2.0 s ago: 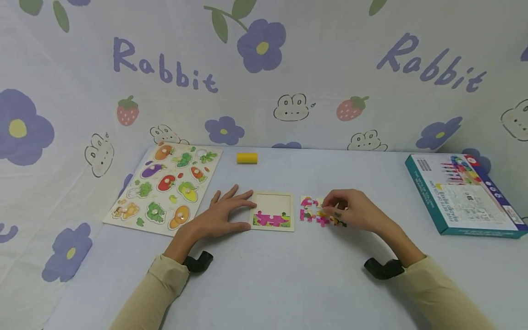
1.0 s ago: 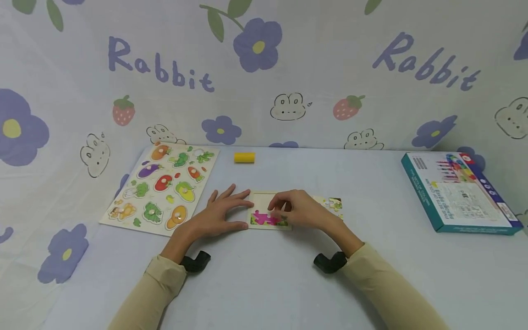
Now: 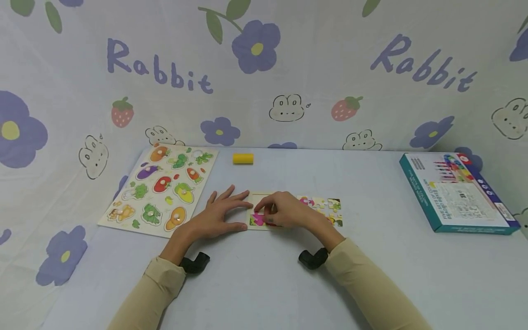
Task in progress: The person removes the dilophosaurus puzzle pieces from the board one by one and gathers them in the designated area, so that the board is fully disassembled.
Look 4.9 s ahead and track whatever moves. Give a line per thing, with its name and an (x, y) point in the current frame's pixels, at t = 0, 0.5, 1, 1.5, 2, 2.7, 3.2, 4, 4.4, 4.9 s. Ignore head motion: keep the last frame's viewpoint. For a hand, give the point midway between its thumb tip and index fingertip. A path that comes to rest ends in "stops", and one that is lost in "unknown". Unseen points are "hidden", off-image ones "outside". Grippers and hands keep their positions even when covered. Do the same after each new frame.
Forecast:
pink and green jigsaw corner piece: (257, 219) (257, 219) (257, 219) (257, 218) (267, 217) (299, 229) stops
right hand: (265, 211) (265, 211) (264, 210) (263, 209) (274, 205) (303, 217) (304, 218) (304, 219) (293, 215) (278, 215)

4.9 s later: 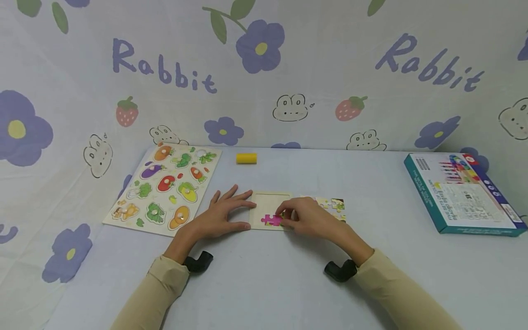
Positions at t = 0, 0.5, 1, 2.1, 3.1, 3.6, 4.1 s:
pink jigsaw edge piece: (272, 220) (272, 220) (272, 220) (271, 220) (296, 225) (320, 230) (320, 232)
right hand: (282, 215) (281, 216) (281, 216) (280, 214) (303, 218) (326, 224) (327, 225)

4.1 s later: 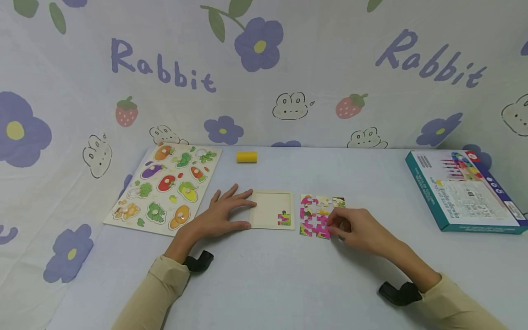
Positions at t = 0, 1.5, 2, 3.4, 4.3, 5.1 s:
green and pink jigsaw corner piece: (285, 219) (285, 219) (285, 219) (284, 219) (285, 218) (323, 225)
right hand: (327, 224) (326, 226) (326, 226) (287, 214) (291, 208) (324, 214)

